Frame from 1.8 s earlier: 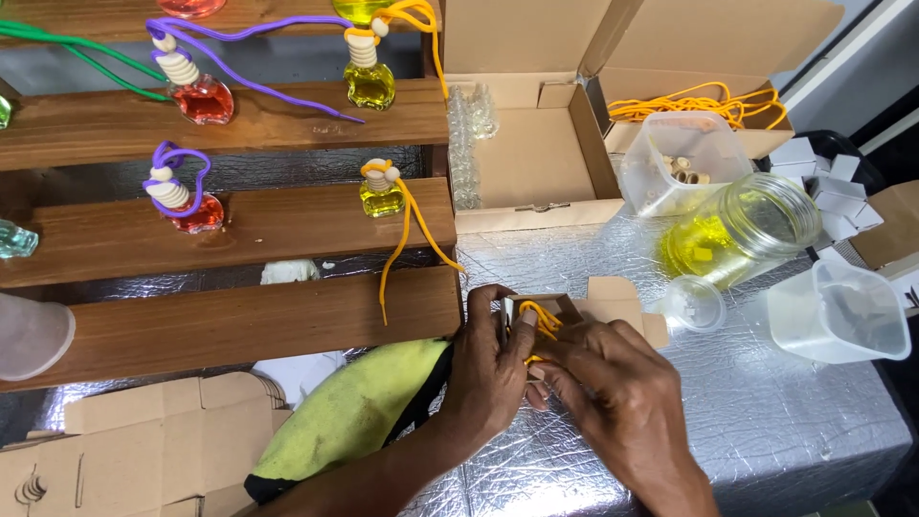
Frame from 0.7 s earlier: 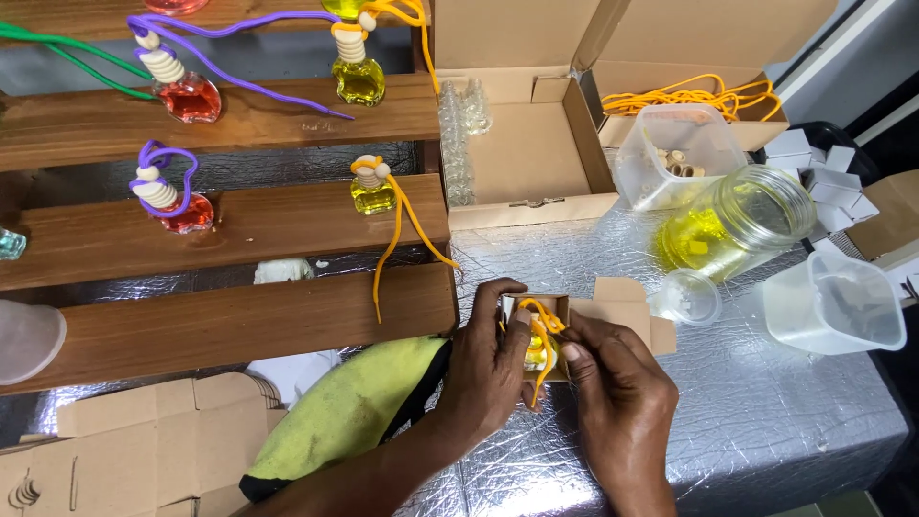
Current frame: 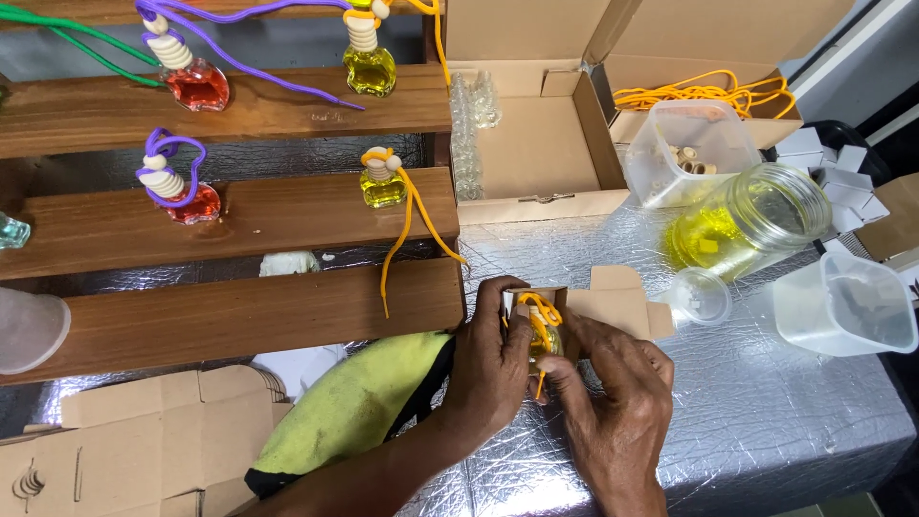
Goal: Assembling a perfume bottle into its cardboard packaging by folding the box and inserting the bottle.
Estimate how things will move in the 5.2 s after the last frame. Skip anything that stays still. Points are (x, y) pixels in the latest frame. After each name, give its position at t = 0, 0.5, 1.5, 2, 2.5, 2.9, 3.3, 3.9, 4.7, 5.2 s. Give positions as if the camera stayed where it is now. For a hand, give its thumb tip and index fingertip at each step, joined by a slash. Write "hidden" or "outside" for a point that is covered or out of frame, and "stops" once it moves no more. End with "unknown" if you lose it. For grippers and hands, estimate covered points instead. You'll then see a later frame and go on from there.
small white cardboard box with brown interior: (543, 330) (545, 331) (555, 336) (564, 341) (552, 349) (555, 346) (547, 353) (549, 351) (576, 344) (576, 341)
yellow perfume bottle with orange cord: (540, 335) (539, 333) (541, 336) (543, 338) (542, 336) (556, 342) (550, 357) (553, 354) (555, 349) (553, 346)
left hand: (521, 304)/(529, 294) (549, 311)/(534, 297) (556, 318)/(542, 298) (560, 321)/(544, 305) (543, 347)/(547, 305) (552, 338)/(561, 295) (545, 332)/(552, 315) (548, 326)/(560, 309) (539, 328)/(559, 312) (535, 324)/(555, 314)
right hand: (548, 358)/(565, 318) (555, 340)/(564, 317) (578, 358)/(705, 308) (552, 389)/(613, 270) (519, 435)/(553, 288) (525, 428)/(569, 280) (526, 450)/(561, 282) (558, 415)/(562, 305) (589, 393)/(601, 282) (600, 387)/(604, 286)

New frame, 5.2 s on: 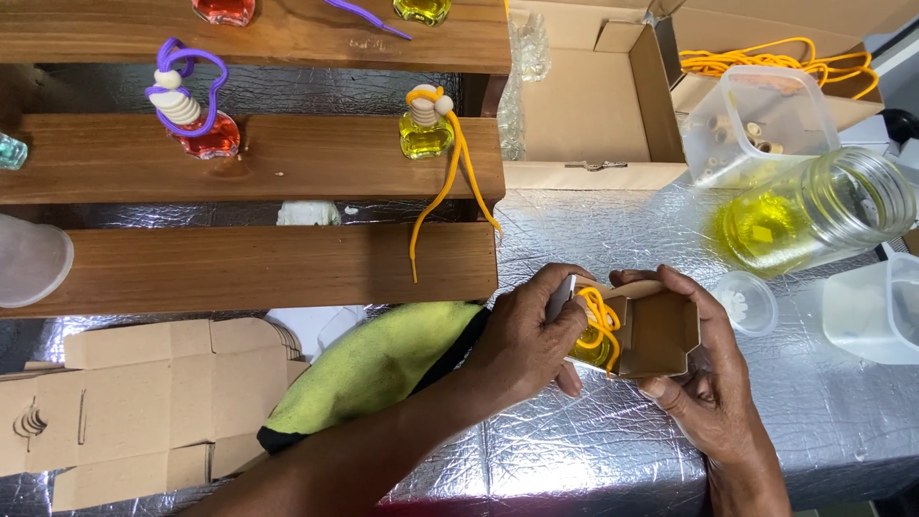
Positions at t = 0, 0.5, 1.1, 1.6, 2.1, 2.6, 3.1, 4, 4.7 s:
small white cardboard box with brown interior: (623, 327) (631, 328) (633, 325) (629, 326) (626, 324) (629, 329) (601, 326) (614, 331) (627, 336)
right hand: (651, 382)/(661, 270) (677, 387)/(671, 287) (675, 378)/(673, 283) (658, 380)/(667, 278) (654, 381)/(663, 273) (642, 381)/(664, 281) (593, 387)/(653, 267) (616, 396)/(666, 273) (622, 403)/(674, 290)

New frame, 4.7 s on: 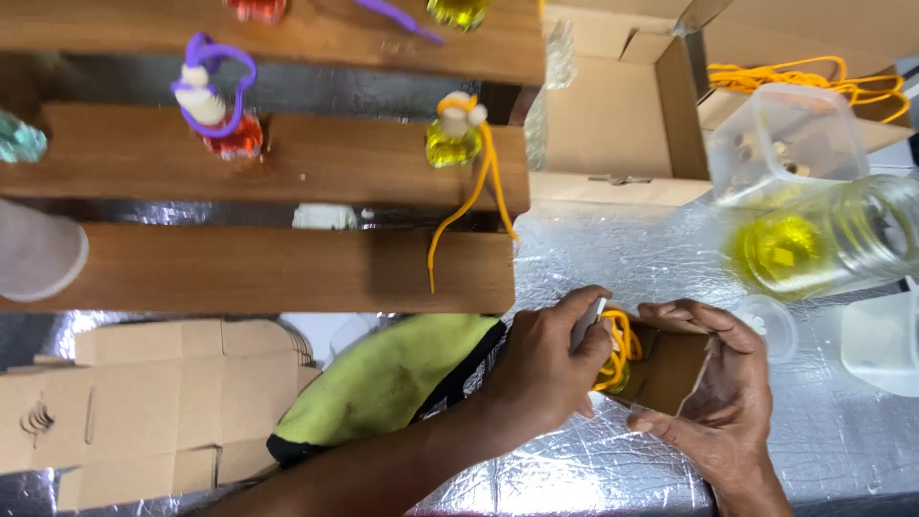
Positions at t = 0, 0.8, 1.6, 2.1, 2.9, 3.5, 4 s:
left hand: (607, 328)/(615, 300) (607, 324)/(624, 330) (654, 378)/(620, 278) (667, 389)/(659, 292) (650, 422)/(658, 324) (645, 416)/(658, 323) (646, 415)/(655, 318)
right hand: (636, 429)/(694, 316) (650, 434)/(674, 324) (630, 396)/(652, 283) (648, 399)/(672, 308) (652, 419)/(670, 350) (653, 429)/(669, 356) (654, 420)/(664, 344)

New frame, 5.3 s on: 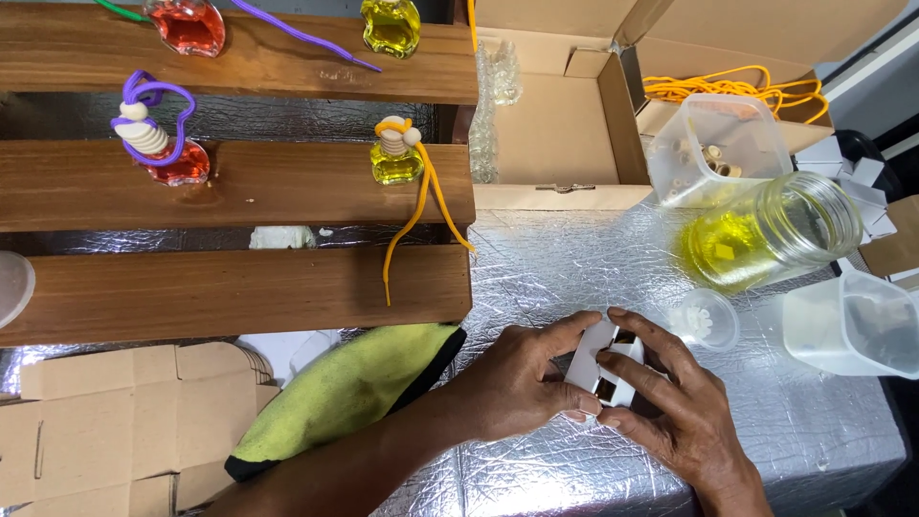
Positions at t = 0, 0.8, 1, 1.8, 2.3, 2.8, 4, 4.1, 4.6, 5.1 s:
small white cardboard box with brown interior: (605, 363) (608, 373) (609, 375) (610, 388) (611, 389) (611, 388) (598, 351) (596, 352) (592, 350) (585, 346)
left hand: (598, 408)/(607, 315) (598, 418)/(608, 316) (599, 420)/(611, 323) (600, 430)/(611, 363) (599, 432)/(610, 367) (605, 433)/(623, 344) (607, 412)/(592, 313) (604, 411)/(589, 310) (602, 395)/(588, 308) (611, 395)/(578, 303)
right hand: (605, 416)/(604, 357) (638, 382)/(631, 334) (631, 372)/(625, 348) (626, 372)/(630, 370) (624, 373)/(631, 377) (618, 371)/(626, 364) (610, 350)/(618, 290) (608, 350)/(615, 288) (604, 348)/(608, 287) (559, 436)/(601, 303)

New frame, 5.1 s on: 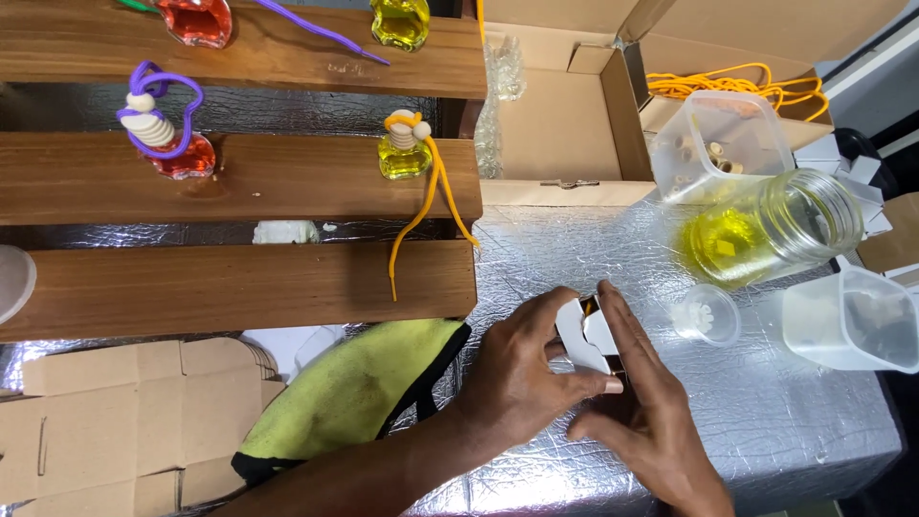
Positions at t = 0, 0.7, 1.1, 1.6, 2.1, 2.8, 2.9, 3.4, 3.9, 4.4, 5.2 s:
small white cardboard box with brown interior: (589, 337) (588, 343) (583, 342) (596, 336) (600, 338) (611, 341) (608, 342) (602, 337) (582, 346) (581, 362) (589, 374)
left hand: (614, 386)/(582, 296) (613, 394)/(581, 303) (606, 389)/(577, 306) (597, 374)/(577, 297) (587, 379)/(591, 305) (597, 351)/(599, 301) (592, 351)/(597, 299) (590, 376)/(594, 290) (577, 324)/(588, 284) (571, 309)/(586, 344) (581, 315)/(584, 353)
right hand: (563, 426)/(605, 296) (573, 379)/(603, 308) (584, 367)/(594, 314) (602, 372)/(599, 300) (604, 351)/(601, 287) (605, 345)/(616, 302) (603, 343)/(618, 295) (598, 343)/(618, 287) (596, 365)/(608, 307) (595, 370)/(612, 337) (615, 398)/(605, 355)

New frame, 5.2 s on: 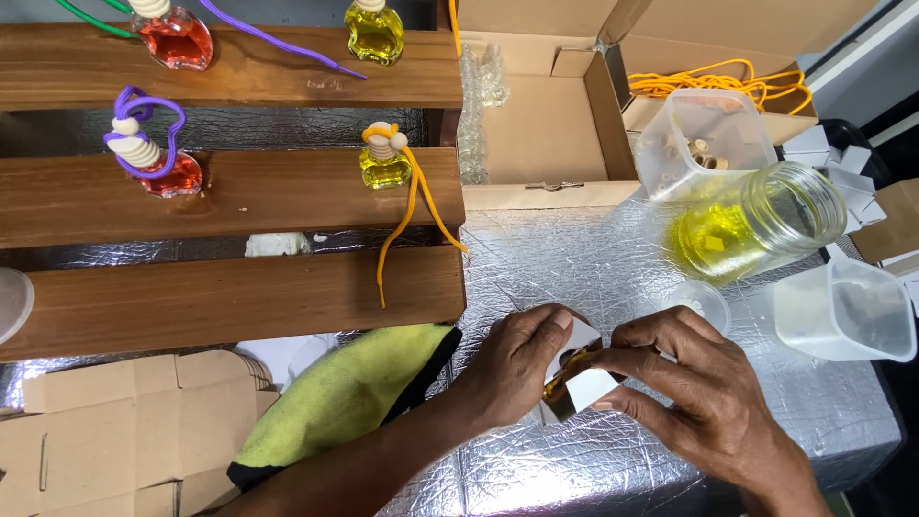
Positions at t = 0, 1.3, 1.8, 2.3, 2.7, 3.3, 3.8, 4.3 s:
left hand: (568, 316)/(574, 353) (567, 312)/(562, 356) (567, 314)/(561, 356) (578, 322)/(587, 354) (573, 319)/(576, 362) (573, 318)/(570, 361) (574, 322)/(578, 359) (581, 330)/(594, 359)
right hand: (601, 396)/(591, 354) (601, 404)/(587, 352) (600, 391)/(599, 356) (594, 389)/(597, 361) (608, 382)/(596, 369) (605, 388)/(596, 373) (605, 393)/(596, 378) (603, 395)/(594, 380)

